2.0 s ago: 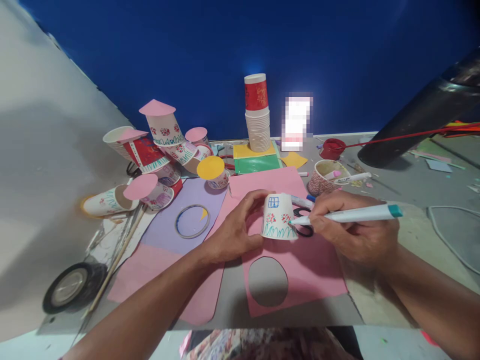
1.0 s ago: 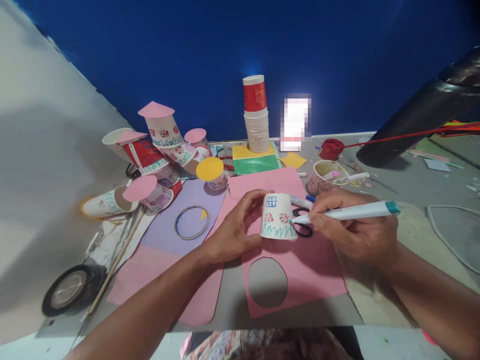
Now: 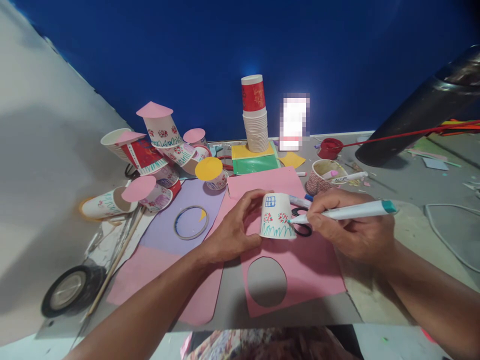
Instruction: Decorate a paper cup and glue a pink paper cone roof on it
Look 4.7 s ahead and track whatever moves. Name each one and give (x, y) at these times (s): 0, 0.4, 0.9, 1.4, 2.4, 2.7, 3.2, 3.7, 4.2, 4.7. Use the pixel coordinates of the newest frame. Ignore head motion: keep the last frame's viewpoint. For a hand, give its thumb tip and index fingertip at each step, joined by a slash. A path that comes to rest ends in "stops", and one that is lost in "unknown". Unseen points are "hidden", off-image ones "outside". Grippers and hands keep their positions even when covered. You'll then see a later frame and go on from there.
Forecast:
white paper cup with drawn flowers and grass: (277, 216) (277, 216) (276, 215) (277, 216) (277, 216) (276, 214) (273, 208) (271, 216) (264, 208) (267, 213)
white marker with teal end: (343, 213) (343, 213) (349, 208) (345, 210) (345, 212) (349, 200) (306, 200) (296, 205) (327, 206) (324, 214)
left hand: (262, 242)/(272, 198) (263, 242)/(271, 198) (265, 242)/(270, 197) (265, 242)/(272, 197) (267, 243)/(270, 197) (269, 241)/(268, 195) (272, 248)/(262, 182) (277, 246)/(271, 191) (270, 234)/(262, 192) (263, 233)/(265, 193)
right hand: (306, 215)/(309, 226) (305, 216)/(309, 226) (312, 208)/(313, 218) (309, 212)/(310, 220) (309, 212)/(310, 220) (315, 200)/(307, 192) (283, 230)/(283, 186) (280, 234)/(277, 195) (306, 210)/(290, 195) (298, 217)/(294, 216)

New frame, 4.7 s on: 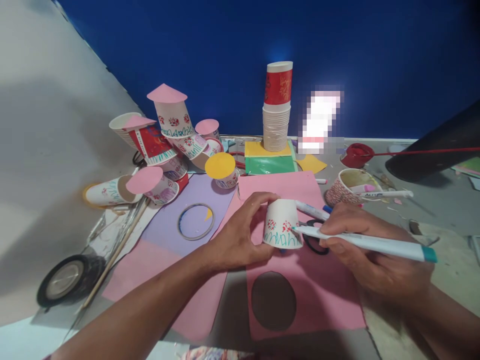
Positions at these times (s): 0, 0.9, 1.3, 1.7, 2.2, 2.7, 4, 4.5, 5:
right hand: (324, 238)/(321, 238) (325, 236)/(320, 238) (323, 233)/(318, 237) (324, 231)/(320, 237) (326, 232)/(321, 237) (325, 234)/(323, 244) (324, 238)/(323, 248) stops

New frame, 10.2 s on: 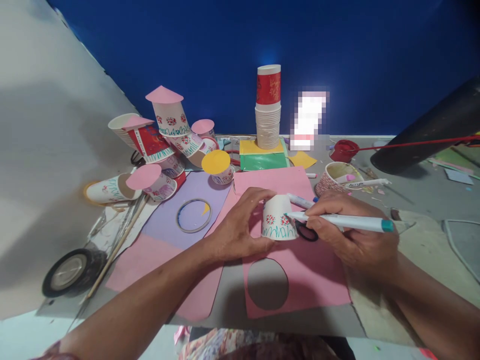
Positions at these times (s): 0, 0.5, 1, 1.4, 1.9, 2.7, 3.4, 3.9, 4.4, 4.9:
white paper cup with drawn flowers and grass: (278, 218) (278, 217) (276, 204) (283, 208) (283, 216) (274, 211) (276, 214) stops
white marker with teal end: (341, 220) (346, 215) (350, 205) (317, 196) (306, 205) (341, 225) (338, 226) stops
left hand: (275, 241)/(280, 199) (277, 238)/(279, 198) (272, 229)/(269, 186) (279, 241)/(274, 189) (278, 243)/(282, 192) (275, 234)/(275, 193) (274, 234)/(277, 196) (275, 235)/(277, 197) (274, 236)/(277, 197) (271, 236)/(278, 197)
right hand: (310, 215)/(306, 224) (315, 211)/(313, 220) (324, 204)/(313, 195) (290, 236)/(298, 180) (287, 240)/(289, 187) (311, 221)/(302, 223) (309, 223)/(301, 224) (308, 225)/(300, 226) stops

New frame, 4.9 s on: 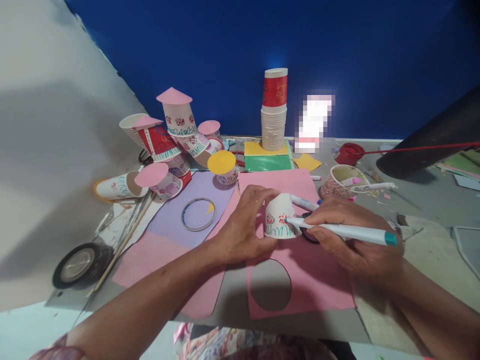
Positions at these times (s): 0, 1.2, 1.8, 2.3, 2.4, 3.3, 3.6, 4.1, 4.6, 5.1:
right hand: (311, 226)/(302, 227) (313, 223)/(306, 225) (316, 220)/(307, 223) (318, 218)/(311, 225) (317, 219)/(311, 225) (318, 220)/(312, 231) (318, 222)/(311, 232) (318, 222)/(313, 232) (318, 218)/(311, 224) (318, 219)/(310, 223)

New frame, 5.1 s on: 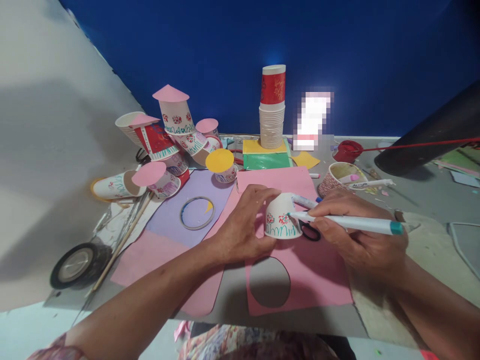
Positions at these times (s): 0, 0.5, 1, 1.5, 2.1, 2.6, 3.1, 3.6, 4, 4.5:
right hand: (316, 216)/(309, 221) (313, 217)/(305, 221) (314, 219)/(305, 222) (311, 223)/(303, 228) (318, 224)/(313, 231) (310, 227)/(303, 232) (313, 226)/(308, 233) (313, 223)/(306, 233) (317, 222)/(313, 233) (317, 222)/(311, 235)

